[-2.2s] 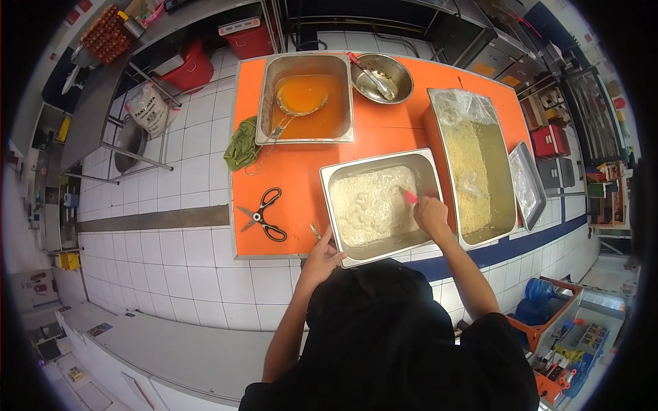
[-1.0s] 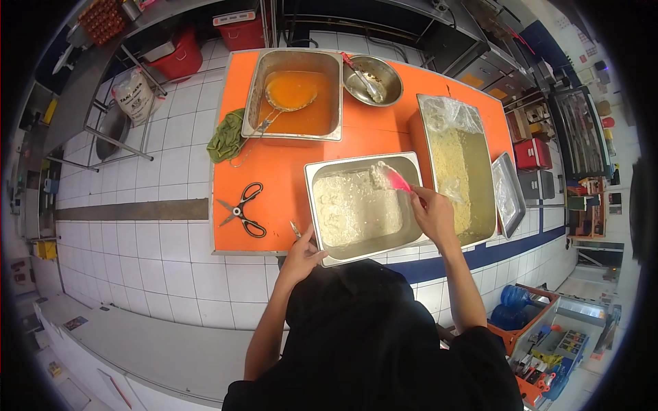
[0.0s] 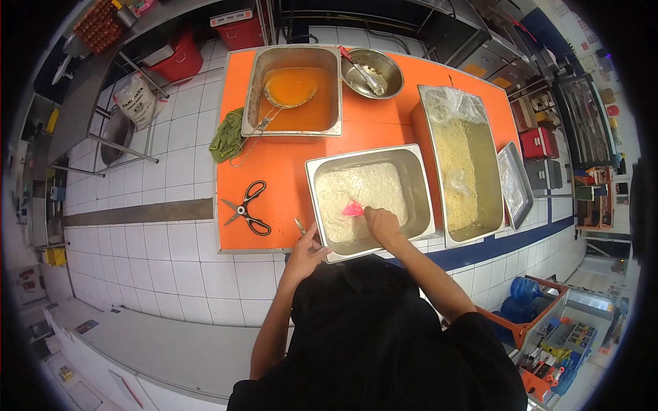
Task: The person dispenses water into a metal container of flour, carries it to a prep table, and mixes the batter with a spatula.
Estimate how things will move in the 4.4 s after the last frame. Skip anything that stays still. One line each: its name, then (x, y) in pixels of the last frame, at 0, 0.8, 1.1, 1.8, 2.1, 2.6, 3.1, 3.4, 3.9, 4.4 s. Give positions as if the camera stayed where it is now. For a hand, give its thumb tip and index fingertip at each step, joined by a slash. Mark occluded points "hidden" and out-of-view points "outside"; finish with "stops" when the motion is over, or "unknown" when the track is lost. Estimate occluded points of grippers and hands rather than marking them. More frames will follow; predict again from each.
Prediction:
pink spatula: (355, 211) (365, 214) (380, 193) (369, 214) (372, 192) (352, 193) (340, 202) (337, 188) (348, 187) (358, 185)
left hand: (331, 250)/(316, 220) (330, 250)/(316, 220) (331, 251)/(319, 219) (247, 235)/(238, 225) (219, 242)/(213, 238) (175, 289)/(170, 285) (172, 269)/(169, 263) (170, 259)/(167, 254) (170, 261)/(168, 256) (178, 265)/(175, 260)
right hand: (369, 216)/(372, 219) (378, 214)/(383, 218) (392, 200)/(396, 203) (384, 214)/(387, 216) (385, 199)/(387, 203) (363, 200)/(363, 201) (352, 208)/(352, 206) (351, 195)/(351, 197) (349, 185)/(352, 185) (369, 192)/(370, 192)

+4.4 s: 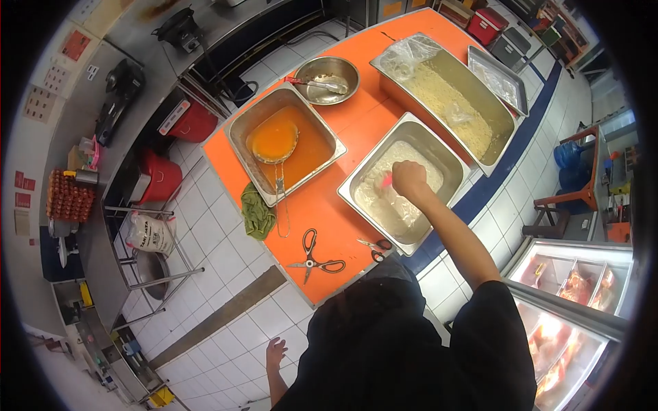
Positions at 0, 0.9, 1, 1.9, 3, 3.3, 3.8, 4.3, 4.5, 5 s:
pink spatula: (388, 180) (412, 212) (405, 223) (413, 175) (406, 195) (399, 191) (411, 170) (405, 192) (407, 170) (402, 190)
left hand: (284, 341)/(279, 338) (288, 328)/(282, 323) (292, 319)/(286, 313) (407, 243)/(376, 231) (409, 245)/(386, 235) stops
right hand: (400, 179)/(401, 178) (422, 215)/(422, 213) (420, 213)/(421, 213) (422, 179)/(426, 178) (414, 187)/(416, 185) (413, 186)/(416, 184) (422, 174)/(423, 173) (412, 190)/(418, 184) (415, 169)/(418, 168) (410, 179)/(415, 178)

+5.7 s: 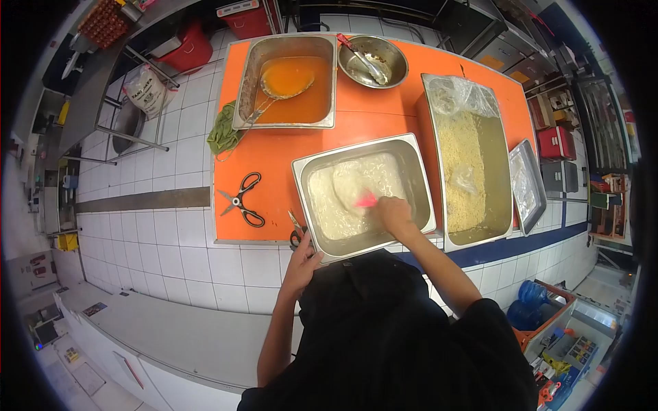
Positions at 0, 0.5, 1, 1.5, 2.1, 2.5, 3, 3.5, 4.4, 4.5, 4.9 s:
pink spatula: (368, 201) (380, 180) (361, 209) (381, 188) (389, 201) (387, 189) (355, 205) (380, 189) (365, 212) (382, 197) (380, 188)
right hand: (377, 203)/(385, 206) (388, 190)/(393, 195) (377, 209)/(382, 210) (390, 197)/(395, 201) (393, 206)/(401, 208) (391, 196)/(395, 200) (371, 204)/(377, 207) (388, 196)/(393, 200) (378, 214)/(383, 215) (390, 202)/(394, 203) (387, 191)/(393, 194)

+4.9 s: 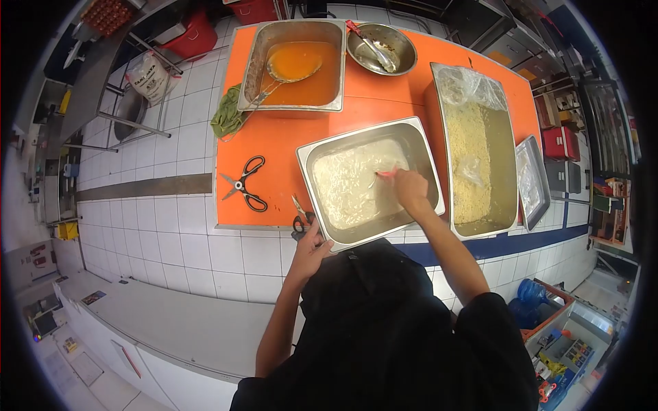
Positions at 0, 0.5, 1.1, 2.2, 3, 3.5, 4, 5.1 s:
pink spatula: (387, 175) (363, 199) (372, 174) (334, 181) (347, 224) (345, 228) (356, 210) (346, 228)
right hand: (393, 178)/(399, 181) (381, 199)/(383, 199) (384, 183)/(388, 185) (343, 181)/(351, 182) (356, 219)/(364, 219) (354, 228)/(360, 226) (371, 205)/(379, 216) (354, 224)/(364, 227)

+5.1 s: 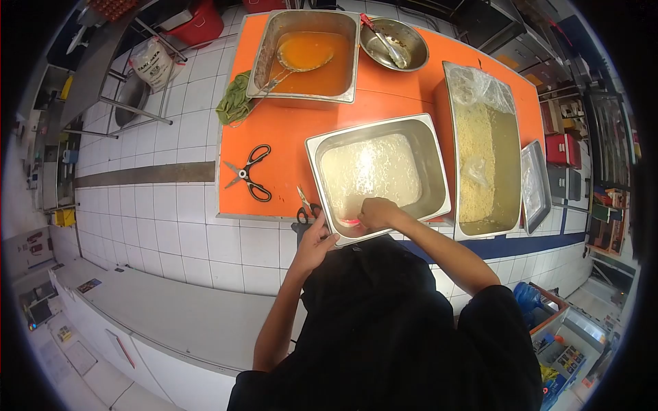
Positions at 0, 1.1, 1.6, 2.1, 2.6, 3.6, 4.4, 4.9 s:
pink spatula: (352, 221) (353, 214) (384, 208) (415, 187) (409, 163) (340, 158) (377, 176) (371, 169)
right hand: (360, 217)/(370, 221) (360, 211)/(368, 206) (393, 205)/(392, 199) (421, 188)/(423, 189) (418, 167)/(419, 170) (357, 169)/(360, 169) (390, 181)/(397, 187) (377, 170)/(390, 175)

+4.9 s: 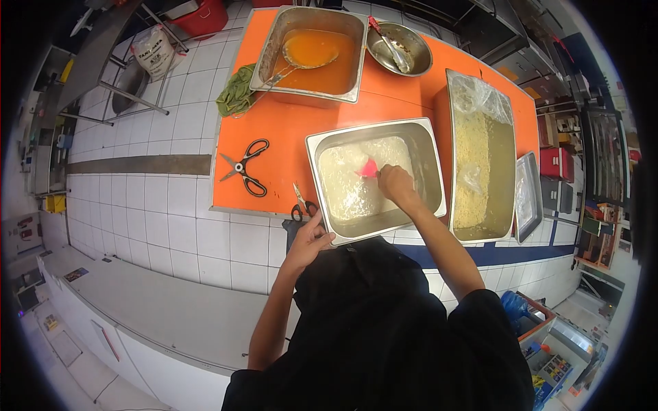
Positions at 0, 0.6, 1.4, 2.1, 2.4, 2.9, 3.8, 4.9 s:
pink spatula: (369, 170) (371, 160) (419, 174) (413, 191) (408, 204) (401, 162) (397, 190) (402, 169)
right hand: (376, 171)/(388, 177) (379, 163)/(388, 167) (429, 180)/(433, 183) (409, 186)/(429, 182) (413, 202)/(424, 201) (411, 164)/(414, 166) (408, 182)/(408, 182) (413, 173)/(420, 173)

